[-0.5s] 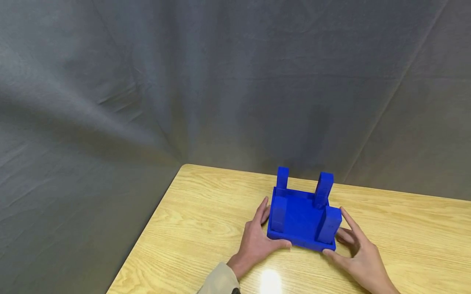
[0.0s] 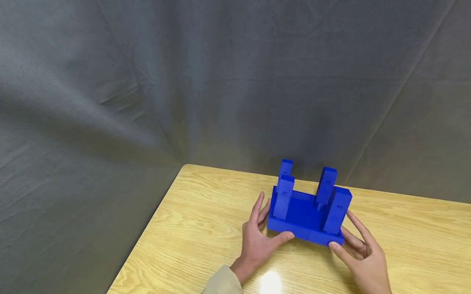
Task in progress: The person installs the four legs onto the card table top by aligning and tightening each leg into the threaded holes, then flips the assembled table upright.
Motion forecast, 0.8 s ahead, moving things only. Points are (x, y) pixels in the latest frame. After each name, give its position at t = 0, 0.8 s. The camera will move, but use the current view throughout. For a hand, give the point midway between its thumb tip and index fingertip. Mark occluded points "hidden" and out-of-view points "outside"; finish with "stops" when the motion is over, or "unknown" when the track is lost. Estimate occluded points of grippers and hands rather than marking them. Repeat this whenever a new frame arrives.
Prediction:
blue plastic miniature table: (307, 212) (319, 219)
right hand: (346, 227) (369, 225)

